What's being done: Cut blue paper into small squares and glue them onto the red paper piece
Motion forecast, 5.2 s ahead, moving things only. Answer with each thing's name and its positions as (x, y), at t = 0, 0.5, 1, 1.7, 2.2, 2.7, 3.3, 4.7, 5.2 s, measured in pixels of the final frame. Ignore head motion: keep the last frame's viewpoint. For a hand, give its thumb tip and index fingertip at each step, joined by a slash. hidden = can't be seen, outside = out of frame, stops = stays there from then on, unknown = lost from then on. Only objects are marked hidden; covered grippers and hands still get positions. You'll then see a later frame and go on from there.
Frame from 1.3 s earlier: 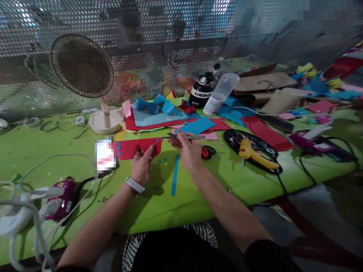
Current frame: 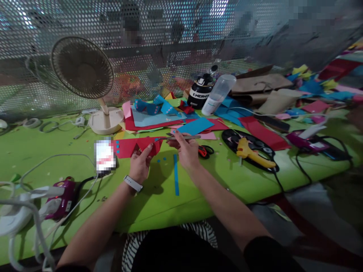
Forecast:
metal tweezers: (181, 138) (187, 145) (189, 156) stops
yellow hot glue gun: (251, 153) (251, 153) (249, 150) (249, 146) (192, 139) (177, 137) (178, 137) (173, 151) (174, 152)
left hand: (152, 144)/(146, 142) (151, 143)/(142, 137) (151, 145)/(143, 135) (153, 145)/(141, 134) (151, 144)/(141, 135) (152, 144)/(150, 144) (165, 152)/(162, 143) (151, 145)/(144, 142) (152, 146)/(145, 140)
right hand: (177, 130)/(176, 135) (188, 150)/(183, 147) (249, 157)/(246, 145) (247, 152)/(254, 149) (190, 148)/(188, 154) (166, 149)/(174, 144) (167, 147)/(175, 143) (166, 160)/(166, 156) (172, 162)/(164, 159)

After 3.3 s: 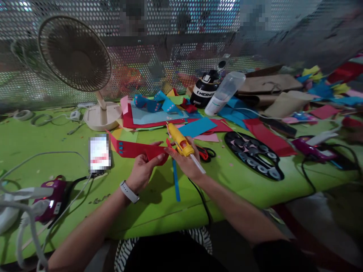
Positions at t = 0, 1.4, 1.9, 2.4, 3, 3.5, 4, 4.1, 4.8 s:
red paper piece with blue squares: (139, 150) (131, 147) (132, 147) (132, 146) (132, 146) (132, 146) (128, 149) (127, 148) (130, 143)
yellow hot glue gun: (180, 141) (173, 156) (175, 156) (175, 155) (174, 155) (174, 155) (172, 157) (170, 158) (252, 149)
left hand: (164, 155)/(161, 145) (149, 146)/(141, 141) (150, 147)/(143, 140) (149, 147)/(143, 141) (149, 147)/(143, 141) (149, 147)/(143, 141) (147, 146)/(144, 144) (146, 145)/(143, 142) (145, 141)/(142, 141)
right hand: (166, 148)/(175, 145) (165, 163)/(165, 158) (171, 165)/(162, 161) (169, 163)/(162, 158) (168, 162)/(160, 158) (168, 163)/(159, 157) (167, 162)/(165, 164) (168, 161)/(170, 162) (247, 155)/(254, 151)

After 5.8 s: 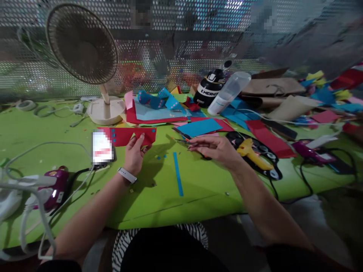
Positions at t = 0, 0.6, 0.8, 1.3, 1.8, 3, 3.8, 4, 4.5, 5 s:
red paper piece with blue squares: (132, 136) (133, 135) (134, 136) (135, 135) (135, 136) (136, 136) (145, 139) stops
metal tweezers: (193, 143) (192, 142) (192, 142) (180, 151) (180, 152) (179, 158) (192, 165) (191, 166) stops
small blue paper square: (158, 157) (158, 157) (158, 157) (158, 157) (158, 157) (159, 158) (167, 142) stops
left hand: (145, 135)/(143, 135) (145, 135)/(143, 135) (146, 134)/(143, 136) (146, 135)/(144, 136) (147, 135)/(144, 136) (147, 136)/(145, 136) (158, 141)/(156, 141) stops
right hand: (194, 149)/(190, 143) (182, 145)/(182, 147) (178, 147)/(177, 147) (169, 156)/(165, 153) (168, 156)/(165, 153) (167, 161)/(163, 159) (177, 158)/(172, 154) (175, 160)/(172, 152) (175, 160)/(170, 156) (175, 160)/(171, 157)

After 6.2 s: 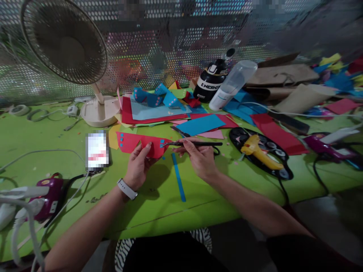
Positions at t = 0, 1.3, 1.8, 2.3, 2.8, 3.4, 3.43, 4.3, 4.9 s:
red paper piece with blue squares: (141, 144) (139, 144) (140, 144) (139, 144) (140, 144) (138, 144) (137, 144) (134, 142) (130, 143)
metal tweezers: (194, 144) (195, 144) (196, 144) (195, 144) (196, 144) (197, 142) (199, 142) (193, 169) (193, 169)
yellow hot glue gun: (259, 153) (259, 153) (259, 153) (259, 153) (259, 153) (259, 153) (259, 153) (252, 149) (252, 147)
small blue paper square: (162, 146) (161, 145) (161, 145) (160, 146) (161, 145) (159, 144) (158, 144) (155, 140) (151, 140)
right hand: (183, 143)/(178, 142) (183, 142)/(179, 142) (183, 142)/(179, 142) (182, 142)/(179, 142) (184, 142)/(180, 142) (187, 140)/(182, 140) (189, 139)/(183, 139) (248, 155)/(251, 145) (250, 152)/(257, 144)

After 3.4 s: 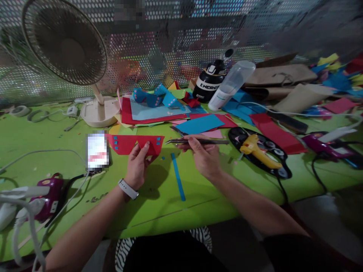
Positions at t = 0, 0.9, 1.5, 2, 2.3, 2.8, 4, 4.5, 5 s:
red paper piece with blue squares: (137, 144) (133, 142) (130, 143) (129, 142) (130, 142) (131, 142) (132, 143) (132, 144) (129, 142)
metal tweezers: (197, 141) (192, 168) stops
yellow hot glue gun: (258, 150) (250, 147) (250, 145) (190, 146) (175, 153) (176, 154) (176, 156) (173, 160) (229, 146)
small blue paper square: (158, 144) (154, 140) (150, 140) (150, 137) (151, 137) (152, 138) (153, 139) (154, 139) (149, 137)
left hand: (150, 144)/(147, 144) (153, 147)/(147, 142) (150, 146)/(144, 142) (149, 145)/(143, 141) (149, 144)/(144, 141) (149, 145)/(146, 141) (144, 143)/(144, 143) (145, 143)/(145, 143) (142, 140)/(141, 141)
right hand: (188, 139)/(182, 138) (247, 154)/(250, 144) (249, 151)/(255, 144) (181, 154)/(185, 150) (167, 159)/(170, 158) (168, 161)/(169, 159) (168, 161)/(173, 161) (167, 165)/(176, 164) (218, 151)/(229, 148)

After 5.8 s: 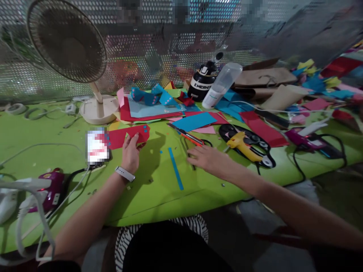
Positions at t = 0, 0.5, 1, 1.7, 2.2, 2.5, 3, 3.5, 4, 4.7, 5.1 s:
red paper piece with blue squares: (126, 137) (127, 137) (127, 137) (128, 136) (128, 136) (129, 136) (128, 136) (129, 136) (130, 136) (130, 136) (138, 139)
metal tweezers: (188, 153) hidden hidden (189, 128) (185, 126) (183, 129) (185, 139) (181, 138) (182, 139) (180, 138) (186, 134)
small blue paper square: (146, 131) (146, 132) (146, 132) (146, 132) (146, 132) (147, 131) (147, 131) (147, 132) (148, 132) (148, 132) (157, 136)
small blue paper square: (161, 152) (161, 152) (161, 152) (161, 152) (161, 152) (161, 152) (161, 152) (161, 152) (161, 152) (163, 151) (161, 141)
left hand: (138, 133)/(137, 135) (139, 134)/(137, 136) (139, 134)/(138, 136) (139, 134)/(138, 136) (139, 134)/(138, 135) (140, 133)/(138, 136) (140, 134)/(138, 135) (140, 134)/(139, 134) (140, 134)/(140, 135) (141, 134)/(140, 136) (153, 139)/(149, 140)

